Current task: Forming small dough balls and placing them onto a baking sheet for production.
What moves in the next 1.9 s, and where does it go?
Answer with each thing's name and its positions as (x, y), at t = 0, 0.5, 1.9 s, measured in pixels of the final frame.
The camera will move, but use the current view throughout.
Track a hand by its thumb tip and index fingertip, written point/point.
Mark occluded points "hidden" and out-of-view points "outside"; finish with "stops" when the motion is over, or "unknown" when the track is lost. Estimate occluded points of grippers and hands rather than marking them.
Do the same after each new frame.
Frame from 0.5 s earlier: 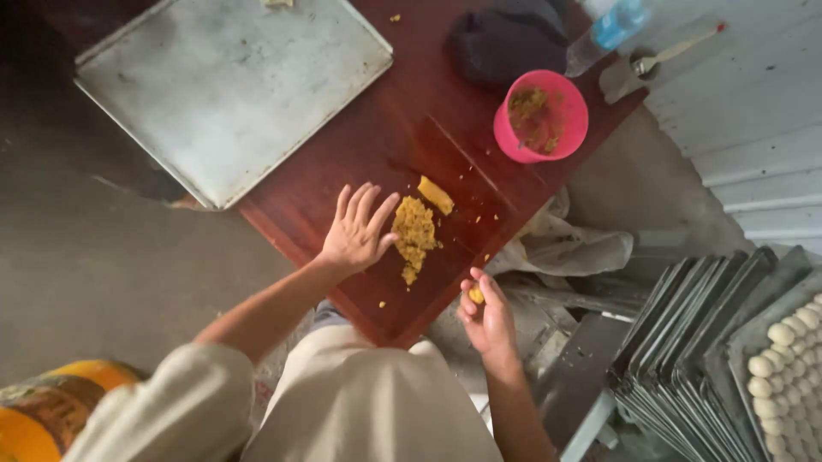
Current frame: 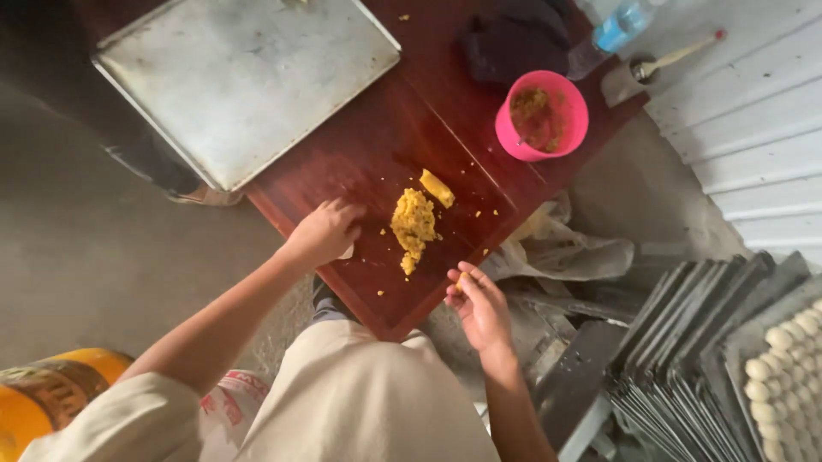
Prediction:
flat pale dough piece: (345, 250) (376, 253) (409, 282)
small yellow filling ball: (461, 289) (393, 270) (408, 287)
left hand: (360, 225)/(364, 205) (369, 251)/(371, 238) (407, 300)/(419, 275)
right hand: (466, 282)/(462, 265) (405, 276)/(403, 255) (424, 280)/(422, 271)

